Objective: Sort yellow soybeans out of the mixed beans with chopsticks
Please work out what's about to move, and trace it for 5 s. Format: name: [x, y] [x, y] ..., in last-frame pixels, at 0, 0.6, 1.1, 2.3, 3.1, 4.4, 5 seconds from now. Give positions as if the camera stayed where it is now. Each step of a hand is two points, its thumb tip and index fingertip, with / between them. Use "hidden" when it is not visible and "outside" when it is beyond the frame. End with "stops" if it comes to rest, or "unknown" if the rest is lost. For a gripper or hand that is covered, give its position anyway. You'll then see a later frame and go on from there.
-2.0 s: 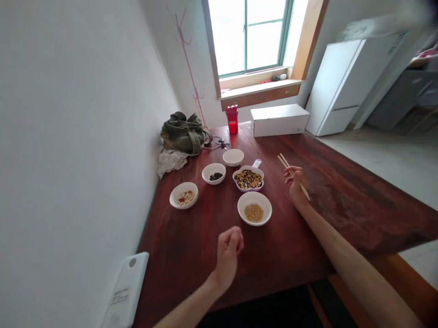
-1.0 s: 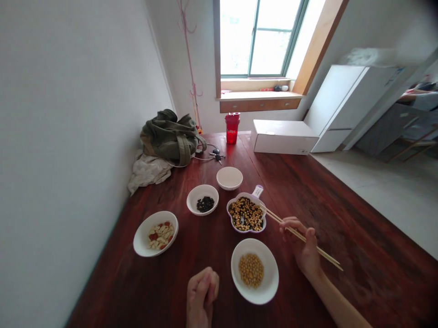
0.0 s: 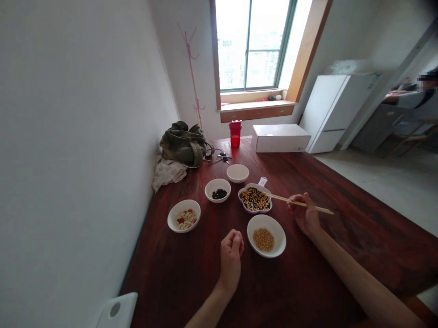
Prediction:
pair of wooden chopsticks: [298, 203] [300, 201] [305, 206] [294, 207] [291, 209] [296, 192] [277, 199]
left hand: [242, 230]/[238, 245] [238, 230]/[238, 242] [237, 232]/[237, 247] [248, 236]/[247, 236] [240, 235]/[241, 243] [255, 238]/[250, 224] [248, 231]/[248, 226]
right hand: [304, 193]/[294, 199] [306, 192]/[296, 200] [306, 194]/[298, 201] [303, 197]/[287, 208] [301, 201]/[286, 213] [306, 183]/[289, 193] [281, 190]/[270, 199]

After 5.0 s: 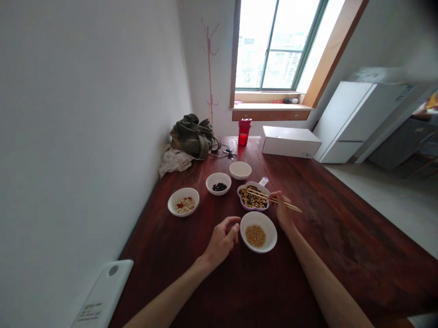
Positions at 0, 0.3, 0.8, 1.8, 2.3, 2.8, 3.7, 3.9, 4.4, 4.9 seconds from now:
left hand: [240, 225]/[242, 221] [248, 223]/[251, 214] [248, 219]/[255, 214] [249, 217]/[253, 218] stops
right hand: [279, 191]/[268, 199] [275, 192]/[267, 201] [287, 186]/[275, 197] [279, 189]/[271, 200] [277, 189]/[270, 200] [278, 190]/[273, 201] [281, 188]/[275, 198] [281, 188]/[275, 199] [282, 188]/[275, 199] [278, 189]/[274, 200]

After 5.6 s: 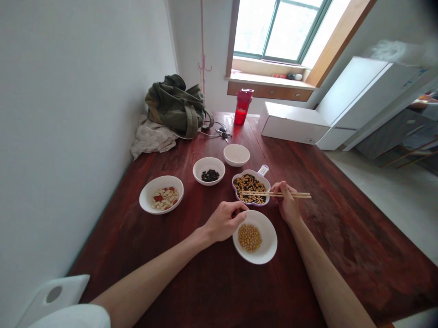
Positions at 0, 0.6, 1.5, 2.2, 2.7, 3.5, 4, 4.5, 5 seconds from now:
pair of wooden chopsticks: [276, 194] [278, 202] [278, 194] [280, 195] [280, 194] [283, 194] [284, 195] [284, 193] [289, 196]
right hand: [282, 182]/[275, 195] [289, 182]/[286, 199] [288, 181]/[277, 194] [290, 180]/[277, 194] [291, 179]/[278, 193] [296, 179]/[280, 194] [293, 181]/[280, 196] [298, 178]/[284, 193] [307, 177]/[295, 196]

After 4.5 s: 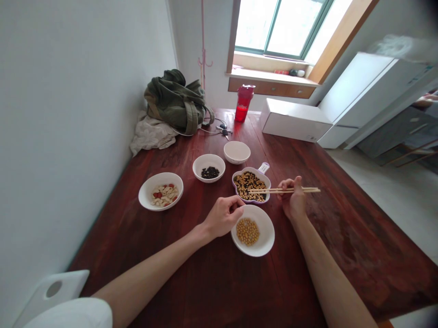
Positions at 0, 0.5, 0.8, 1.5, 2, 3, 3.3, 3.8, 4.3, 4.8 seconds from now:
right hand: [300, 176]/[285, 190] [309, 175]/[296, 194] [308, 175]/[290, 191] [302, 176]/[286, 191] [302, 176]/[287, 191] [304, 175]/[294, 196] [304, 175]/[289, 192] [300, 177]/[286, 192] stops

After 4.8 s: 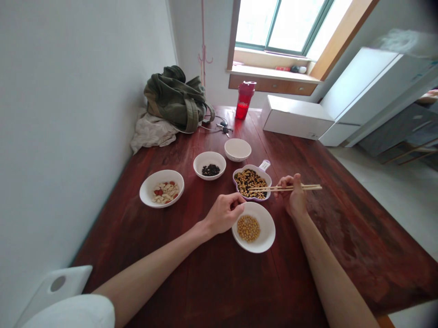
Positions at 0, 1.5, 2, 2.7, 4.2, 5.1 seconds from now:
right hand: [298, 174]/[284, 189] [307, 172]/[297, 192] [298, 172]/[286, 188] [290, 174]/[281, 188] [308, 173]/[294, 191] [297, 176]/[283, 190]

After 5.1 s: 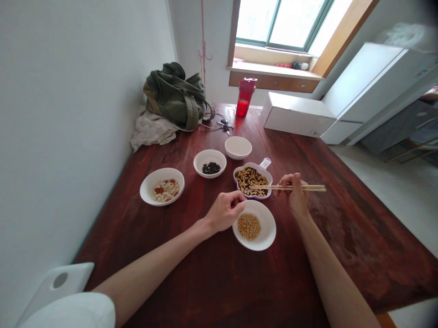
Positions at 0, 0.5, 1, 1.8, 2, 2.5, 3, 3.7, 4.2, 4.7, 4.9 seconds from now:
right hand: [298, 174]/[284, 189] [299, 175]/[283, 189] [297, 175]/[283, 189] [306, 174]/[289, 188] [303, 175]/[287, 188] [298, 175]/[284, 187] [300, 175]/[284, 187] [297, 175]/[283, 187] [298, 175]/[283, 188] [299, 175]/[285, 188] [307, 172]/[294, 188]

